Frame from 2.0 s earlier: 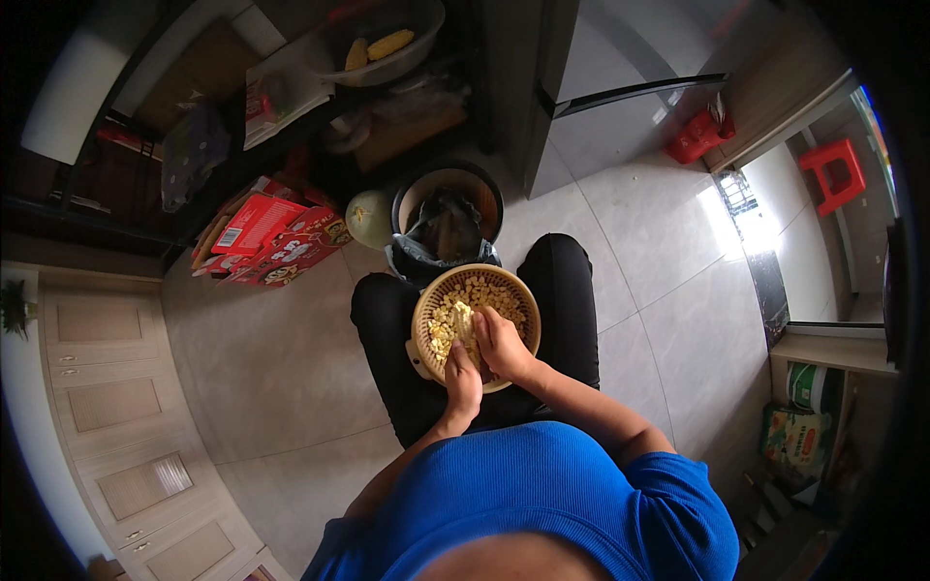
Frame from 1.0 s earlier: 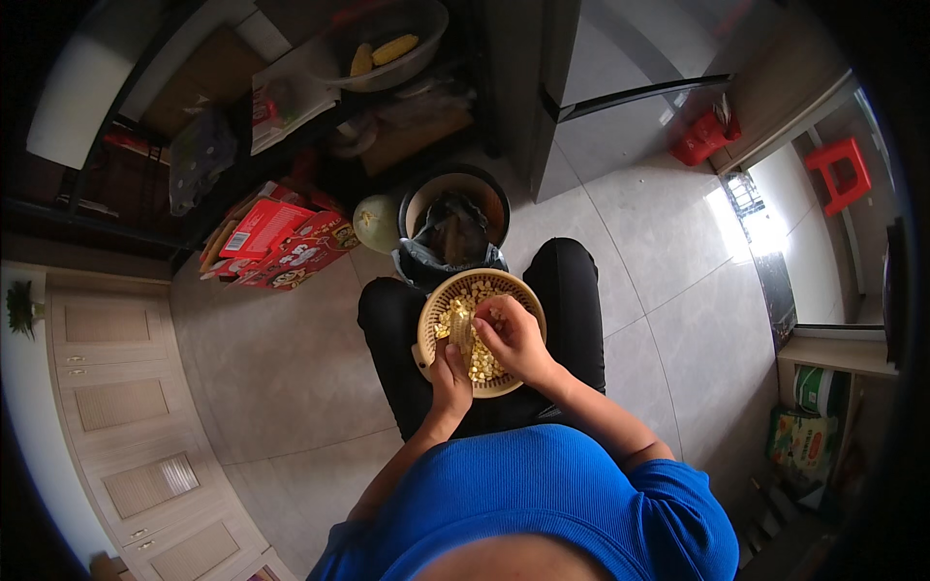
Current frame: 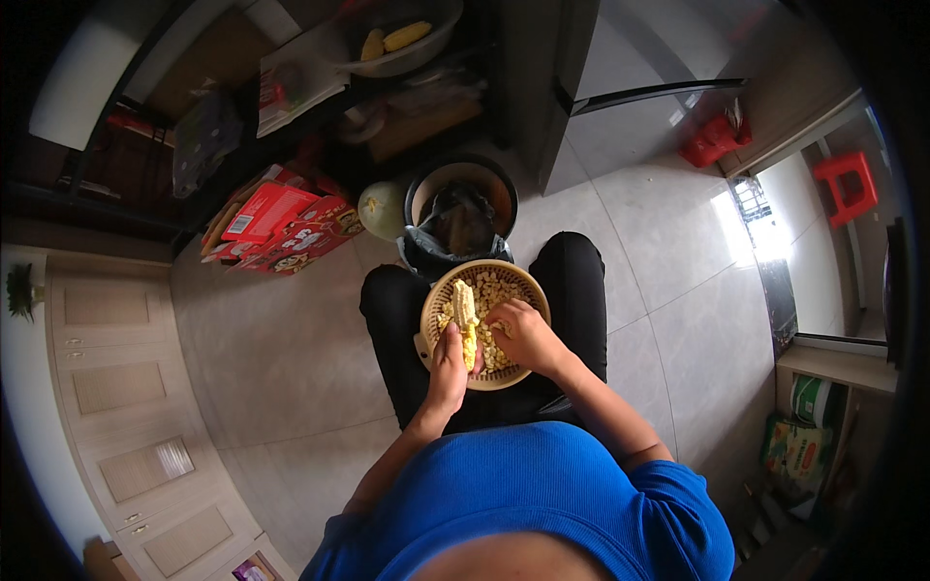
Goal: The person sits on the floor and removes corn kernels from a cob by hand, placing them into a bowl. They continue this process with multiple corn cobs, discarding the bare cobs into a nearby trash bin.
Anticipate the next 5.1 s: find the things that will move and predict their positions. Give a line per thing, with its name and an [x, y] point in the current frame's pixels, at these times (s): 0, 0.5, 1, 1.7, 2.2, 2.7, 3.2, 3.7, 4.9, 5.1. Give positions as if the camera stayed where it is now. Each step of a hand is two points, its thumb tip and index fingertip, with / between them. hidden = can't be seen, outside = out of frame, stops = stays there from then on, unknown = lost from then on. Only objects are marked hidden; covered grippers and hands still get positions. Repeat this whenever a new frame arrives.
partly shelled corn cob: [466, 320] [462, 315] [461, 320] [470, 321] [470, 314] [463, 295] [450, 310] [464, 314] [472, 320] [468, 314]
left hand: [450, 326]/[475, 337] [448, 319]/[465, 312] [456, 277]/[456, 273] [454, 259]/[449, 266] [459, 255]/[457, 256] [426, 272]/[423, 271] [429, 262]/[438, 280] [452, 258]/[458, 276] [464, 269]/[471, 284] [449, 266]/[459, 280]
right hand: [492, 318]/[493, 311] [483, 318]/[484, 311] [466, 337]/[473, 318] [484, 311]/[479, 317] [475, 317]/[475, 316] [490, 306]/[478, 298] [482, 316]/[482, 308] [473, 320]/[479, 310] [481, 315]/[483, 307] [491, 315]/[489, 308]

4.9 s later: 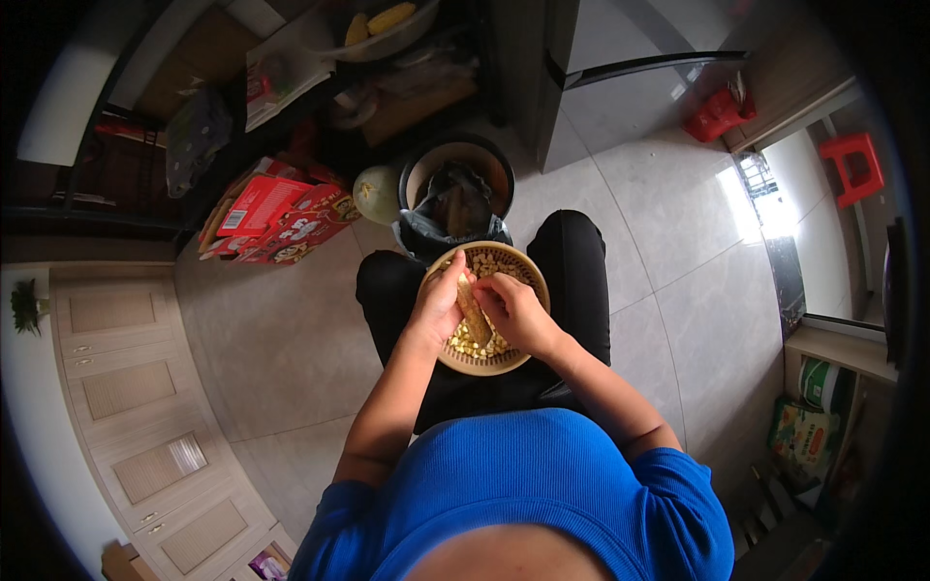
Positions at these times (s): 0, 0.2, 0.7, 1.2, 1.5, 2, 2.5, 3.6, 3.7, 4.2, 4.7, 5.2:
partly shelled corn cob: [469, 305] [465, 298] [451, 284] [431, 298] [439, 295] [454, 298] [460, 296] [476, 294] [475, 297] [473, 295] stops
left hand: [460, 252]/[468, 267] [444, 249]/[455, 263] [439, 256]/[456, 268] [397, 248]/[416, 261] [421, 248]/[433, 266] [440, 246]/[449, 266] [443, 246]/[452, 268] [475, 306]/[480, 307] [477, 308]/[483, 309] [470, 304]/[482, 295] [465, 306]/[474, 292] [474, 307]/[476, 296]
right hand: [477, 300]/[480, 291] [488, 299]/[487, 292] [464, 299]/[452, 286] [487, 313]/[482, 304] [462, 310]/[462, 297] [470, 312]/[470, 299] [468, 305]/[475, 297] [486, 285]/[481, 295] [483, 286]/[483, 295] [482, 286]/[483, 289] [479, 289]/[475, 285] [474, 294]/[473, 286]

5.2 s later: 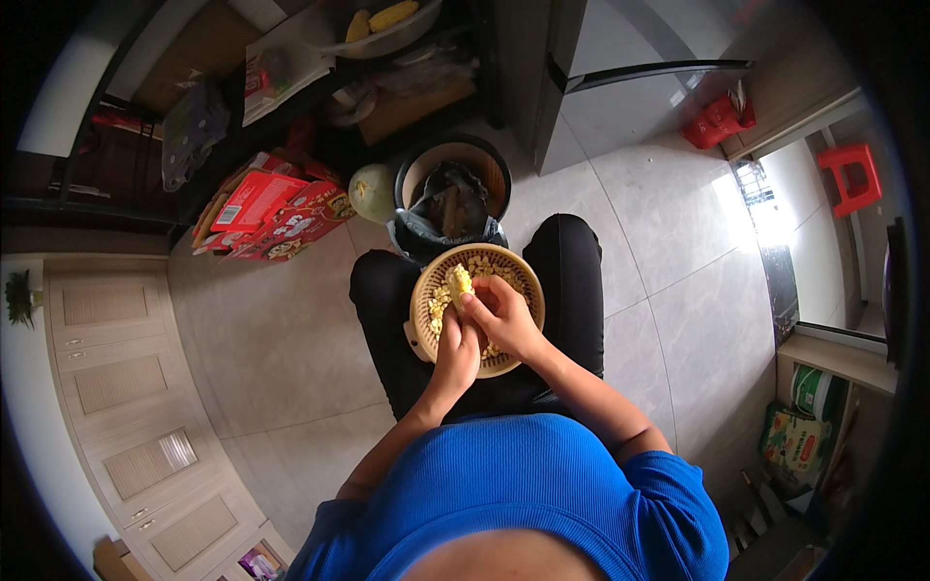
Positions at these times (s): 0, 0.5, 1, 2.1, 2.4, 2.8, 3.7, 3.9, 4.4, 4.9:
partly shelled corn cob: [462, 296] [464, 295] [463, 298] [461, 298] [460, 299] [459, 303] [461, 290] [460, 295] [473, 279] [477, 278]
left hand: [469, 309]/[471, 298] [467, 312]/[473, 299] [453, 302]/[471, 303] [451, 303]/[469, 301] [445, 302]/[474, 297] [466, 322]/[470, 304] [470, 318]/[463, 293] [455, 309]/[451, 281] [445, 318]/[438, 299] [466, 318]/[461, 288]
right hand: [469, 296]/[468, 288] [480, 290]/[475, 285] [480, 304]/[478, 297] [472, 315]/[473, 310] [481, 310]/[479, 305] [478, 295]/[475, 286] [474, 311]/[467, 287] [478, 316]/[475, 293] [482, 294]/[472, 287] [473, 302]/[468, 288]

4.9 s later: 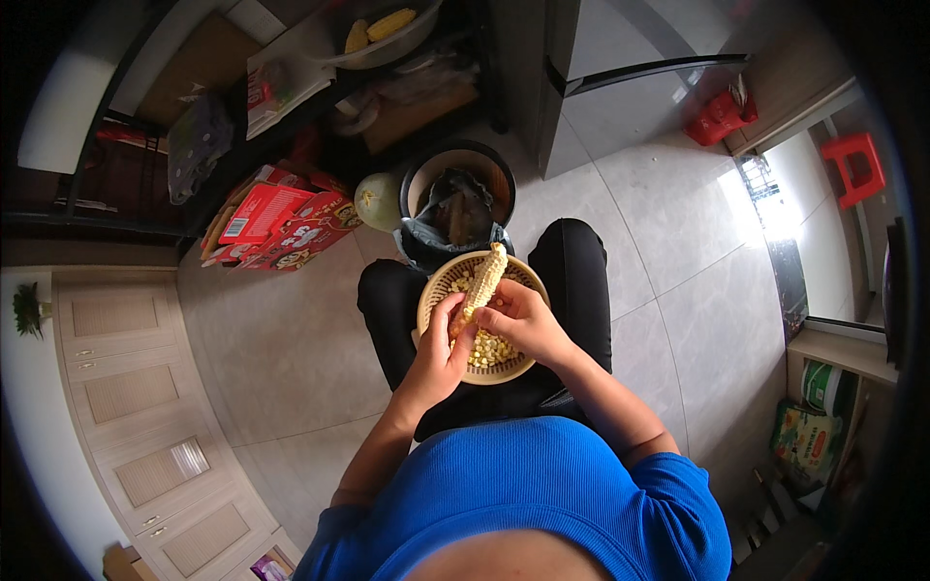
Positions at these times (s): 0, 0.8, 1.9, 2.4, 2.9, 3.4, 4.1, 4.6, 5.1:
partly shelled corn cob: [481, 286] [484, 283] [482, 286] [458, 285] [453, 306] [460, 322] [464, 329] [452, 336] [461, 318]
left hand: [471, 326]/[466, 296] [465, 326]/[464, 292] [463, 326]/[461, 295] [433, 309]/[432, 297] [441, 296]/[448, 285] [433, 287]/[452, 292] [432, 293]/[452, 298] [421, 295]/[449, 296] [448, 309]/[466, 295]
right hand: [478, 310]/[472, 296] [476, 311]/[472, 293] [477, 320]/[468, 296] [486, 336]/[476, 319] [465, 326]/[463, 312] [456, 322]/[462, 314] [469, 309]/[468, 310] [466, 323]/[466, 310] [462, 305]/[470, 295]

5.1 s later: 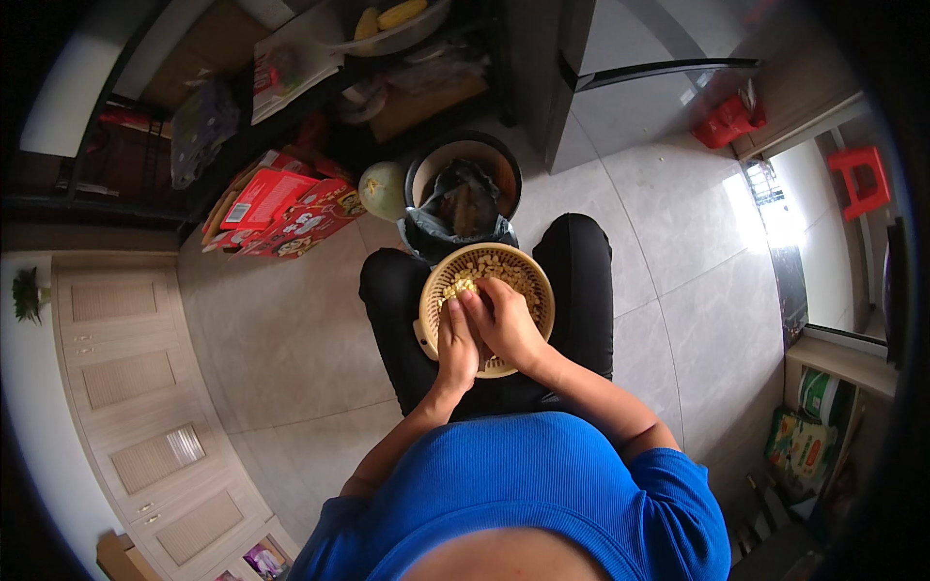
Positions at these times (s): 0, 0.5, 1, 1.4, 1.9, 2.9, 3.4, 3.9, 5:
large yellow corn cob: [401, 13] [401, 13] [401, 13] [401, 13] [401, 13] [401, 13] [401, 13] [401, 13] outside
left hand: [452, 300]/[470, 286] [437, 301]/[477, 311] [446, 314]/[466, 316] [451, 313]/[470, 314] [448, 311]/[473, 317] [450, 199]/[447, 210] [460, 278]/[470, 243] [448, 210]/[453, 194] outside
right hand: [466, 297]/[474, 287] [482, 305]/[475, 289] [473, 305]/[467, 298] [474, 311]/[468, 300] [478, 307]/[476, 300] [529, 278]/[520, 272] [479, 336]/[461, 320] [499, 332]/[495, 323] [467, 337]/[459, 328]

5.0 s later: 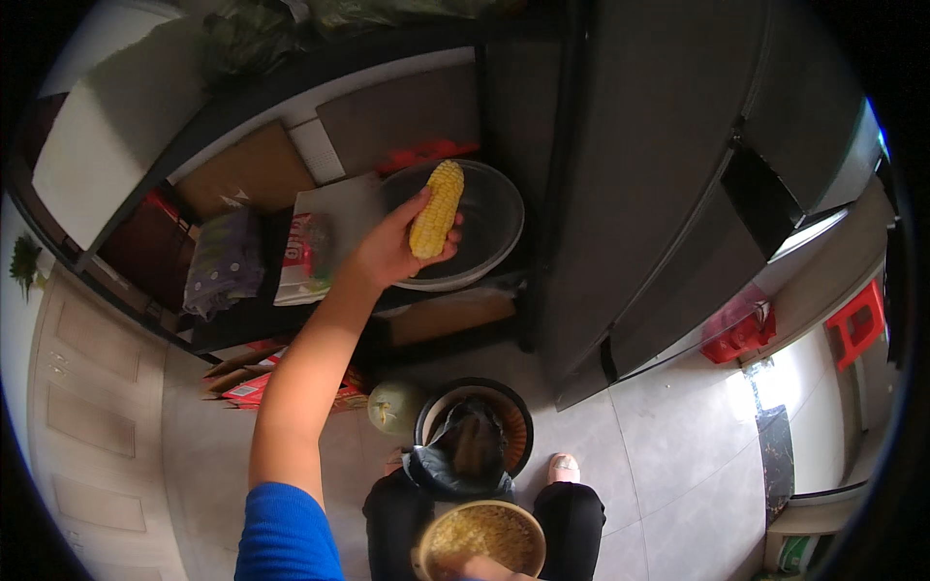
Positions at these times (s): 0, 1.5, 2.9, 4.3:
large yellow corn cob: [436, 209] outside [484, 577] [448, 568]
left hand: [419, 186]/[458, 199] outside/[496, 568] outside/[458, 554] [419, 561]/[443, 531]
right hand: [452, 568]/[446, 560] [515, 535]/[511, 522] outside [495, 573]/[497, 568]

